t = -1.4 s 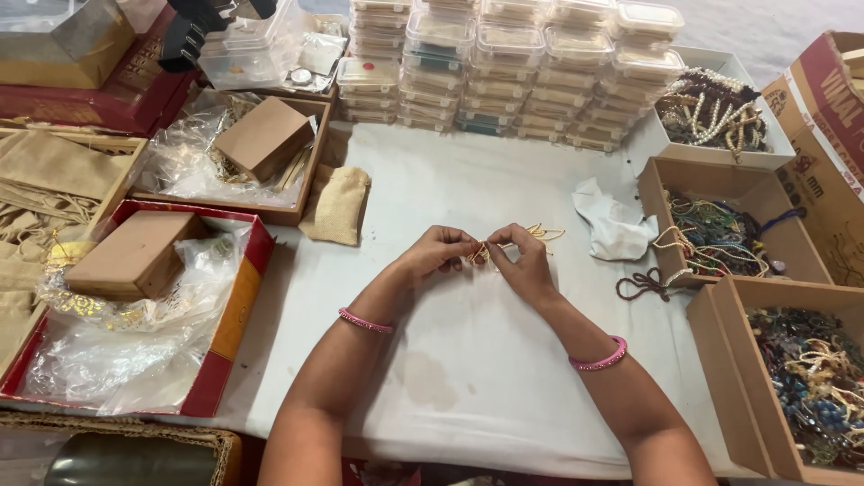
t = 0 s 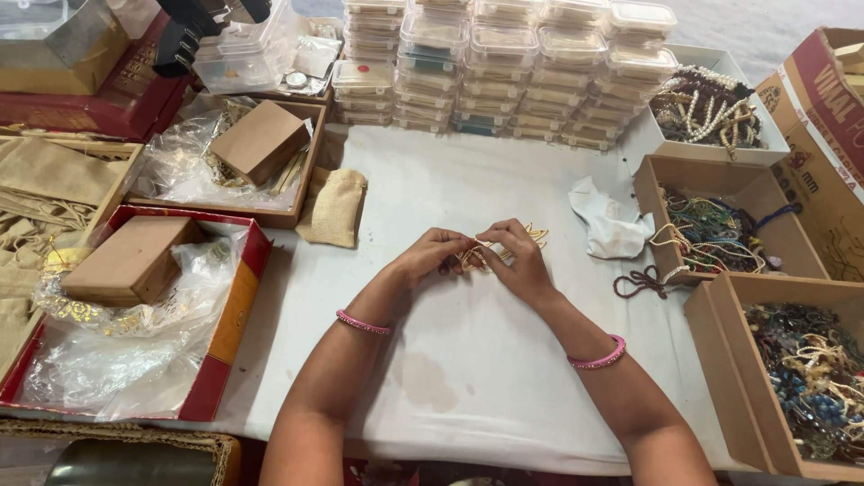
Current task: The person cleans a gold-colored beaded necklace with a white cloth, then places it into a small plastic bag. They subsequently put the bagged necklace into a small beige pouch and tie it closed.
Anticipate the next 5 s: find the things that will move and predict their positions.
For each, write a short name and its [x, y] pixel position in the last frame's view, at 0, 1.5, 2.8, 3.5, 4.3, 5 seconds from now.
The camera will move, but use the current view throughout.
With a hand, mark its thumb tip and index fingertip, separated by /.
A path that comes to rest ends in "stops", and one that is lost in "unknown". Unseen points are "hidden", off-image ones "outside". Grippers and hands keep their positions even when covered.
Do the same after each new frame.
gold beaded necklace: [497, 250] [496, 252] [482, 261] [506, 245] [483, 250] [487, 245]
left hand: [469, 241]/[478, 252] [476, 246]/[475, 255] [477, 241]/[474, 261] [500, 240]/[489, 240] [479, 224]/[471, 236] [488, 227]/[475, 252]
right hand: [483, 251]/[480, 237] [474, 262]/[487, 246] [480, 255]/[484, 251] [487, 260]/[473, 239] [493, 238]/[489, 212] [508, 239]/[496, 224]

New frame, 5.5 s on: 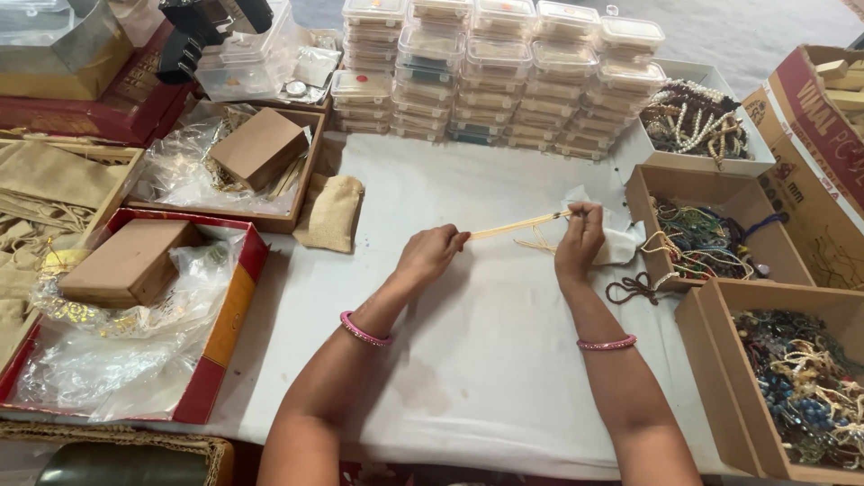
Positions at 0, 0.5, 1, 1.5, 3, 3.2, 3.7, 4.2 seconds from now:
gold beaded necklace: [516, 225] [505, 234] [546, 240] [496, 231] [510, 236] [507, 236] [514, 238] [554, 233]
white cloth: [614, 236] [604, 222] [475, 224] [548, 194] [594, 209] [512, 201] [591, 212] [493, 222]
left hand: [468, 233]/[460, 246] [437, 216]/[436, 232] [426, 228]/[419, 239] [428, 227]/[419, 242] [442, 247]/[432, 254] stops
right hand: [579, 214]/[571, 209] [582, 234]/[581, 210] [475, 256]/[463, 232] [572, 225]/[556, 196] [595, 233]/[590, 216] [537, 229]/[525, 209] [579, 222]/[590, 219] [507, 241]/[499, 235]

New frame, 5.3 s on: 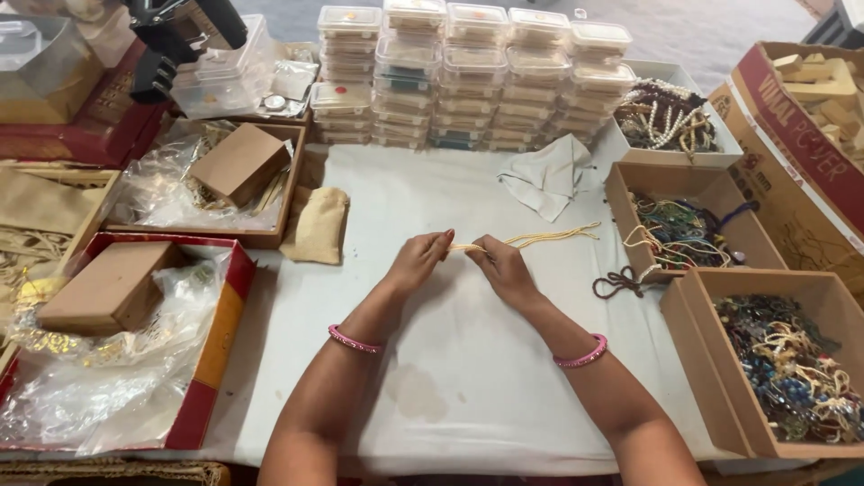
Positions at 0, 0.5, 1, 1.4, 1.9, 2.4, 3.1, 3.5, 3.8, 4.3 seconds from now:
gold beaded necklace: [520, 242] [518, 263] [534, 259] [451, 245] [471, 258] [457, 235] [463, 243] [467, 259] stops
left hand: [452, 234]/[443, 257] [446, 225]/[455, 240] [463, 244]/[472, 270] [441, 229]/[458, 228] [460, 246]/[465, 267] [424, 218]/[468, 228] [464, 247]/[468, 245] [462, 277]/[465, 271] [459, 277]/[461, 271] [462, 271]/[464, 271]
right hand: [467, 252]/[471, 253] [449, 276]/[461, 274] [469, 249]/[478, 252] [454, 268]/[461, 263] [467, 255]/[472, 256] [470, 247]/[471, 249] [466, 254]/[472, 246] [464, 259]/[469, 251] [460, 264]/[470, 256] [459, 261]/[474, 257]

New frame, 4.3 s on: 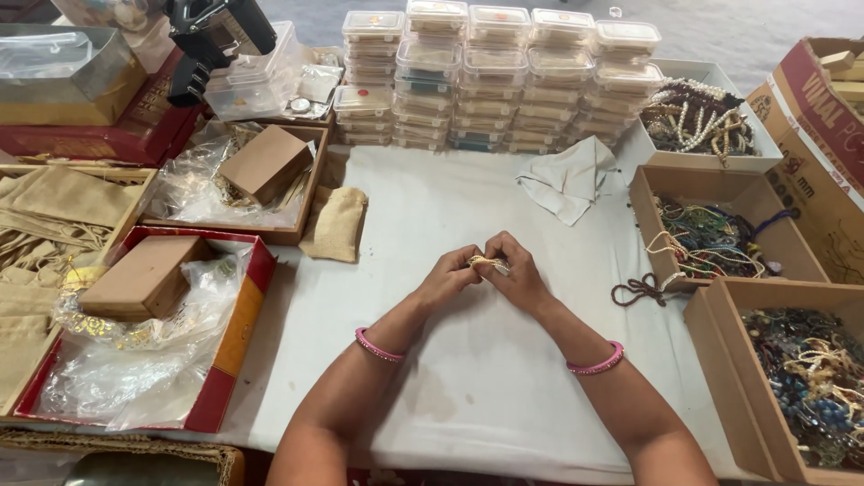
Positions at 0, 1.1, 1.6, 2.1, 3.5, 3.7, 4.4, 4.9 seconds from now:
gold beaded necklace: [487, 263] [484, 263] [481, 259] [485, 259] [477, 247] [478, 250] [480, 252] [491, 257]
left hand: [479, 273]/[481, 273] [475, 258]/[477, 265] [471, 255]/[473, 258] [479, 263]/[483, 265] [475, 251]/[470, 247] [476, 250]/[472, 253] [477, 259]/[471, 251] [484, 256]/[487, 245]
right hand: [476, 263]/[492, 259] [471, 276]/[485, 254] [475, 271]/[485, 254] [499, 249]/[498, 242] [484, 257]/[485, 247] [487, 253]/[487, 248] [489, 259]/[479, 239] [494, 262]/[486, 243]

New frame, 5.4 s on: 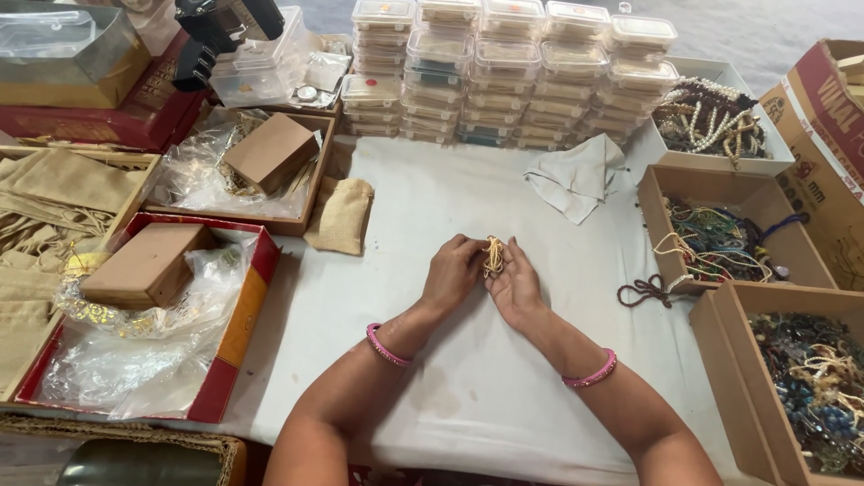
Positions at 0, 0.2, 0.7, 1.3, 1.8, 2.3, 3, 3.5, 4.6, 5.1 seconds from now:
left hand: [483, 253]/[486, 243] [485, 257]/[482, 235] [484, 256]/[484, 228] [479, 254]/[474, 220] [484, 258]/[486, 220] [483, 252]/[480, 220] [484, 255]/[482, 227] [482, 252]/[482, 223] [290, 208]/[289, 201] [309, 219]/[296, 195]
right hand: [514, 243]/[489, 238] [497, 245]/[484, 240] [494, 251]/[487, 241] [492, 250]/[484, 240] [494, 251]/[486, 243] [493, 252]/[485, 240] [497, 249]/[490, 238] [493, 249]/[485, 239] [481, 246]/[473, 237] [483, 246]/[473, 235]

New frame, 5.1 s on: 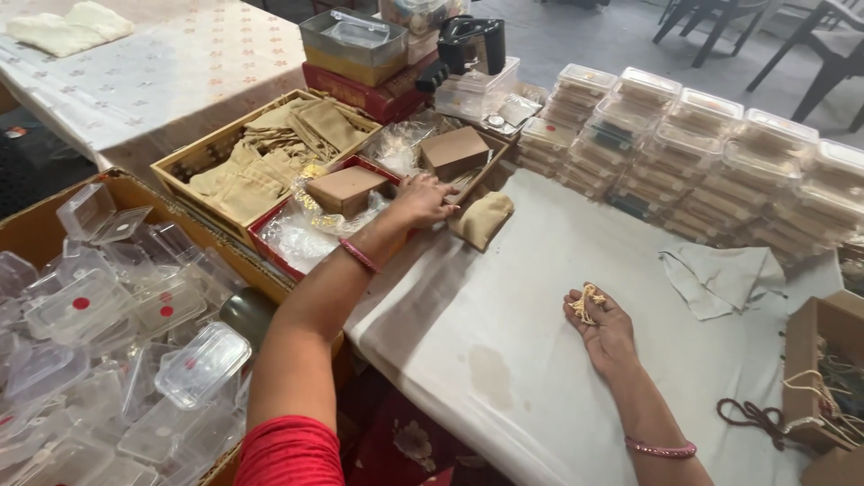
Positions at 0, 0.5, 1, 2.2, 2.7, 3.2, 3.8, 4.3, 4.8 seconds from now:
gold beaded necklace: [585, 302] [583, 300] [581, 298] [605, 291] [600, 280] [606, 279] [606, 279] [609, 277] [618, 285]
small clear plastic bag: hidden hidden hidden hidden hidden [380, 208] [367, 198] [421, 144] [579, 290]
tiny white sticker: hidden hidden hidden [554, 214] hidden hidden hidden hidden [556, 195]
left hand: [459, 210]/[458, 190] [462, 185]/[454, 178] [518, 210]/[513, 214] [546, 227]/[550, 228] [511, 206]/[467, 180] [373, 222]/[375, 187] [336, 183]/[333, 189] [401, 131]/[400, 120] [558, 283]/[575, 232]
right hand: [591, 298]/[585, 287] [586, 298]/[580, 285] [588, 296]/[581, 284] [606, 287]/[604, 273] [601, 277]/[599, 264] [609, 275]/[604, 263] [607, 276]/[603, 264] [610, 276]/[606, 264] [617, 282]/[618, 267]

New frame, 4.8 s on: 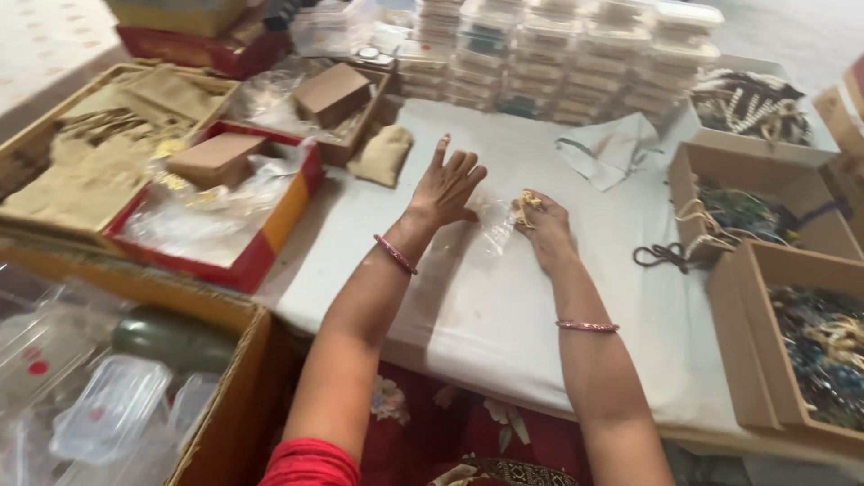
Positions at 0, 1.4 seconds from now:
small clear plastic bag: [494, 223] [477, 184]
left hand: [474, 223]/[475, 169] [491, 218]/[492, 216]
right hand: [525, 205]/[522, 192] [544, 200]/[548, 189]

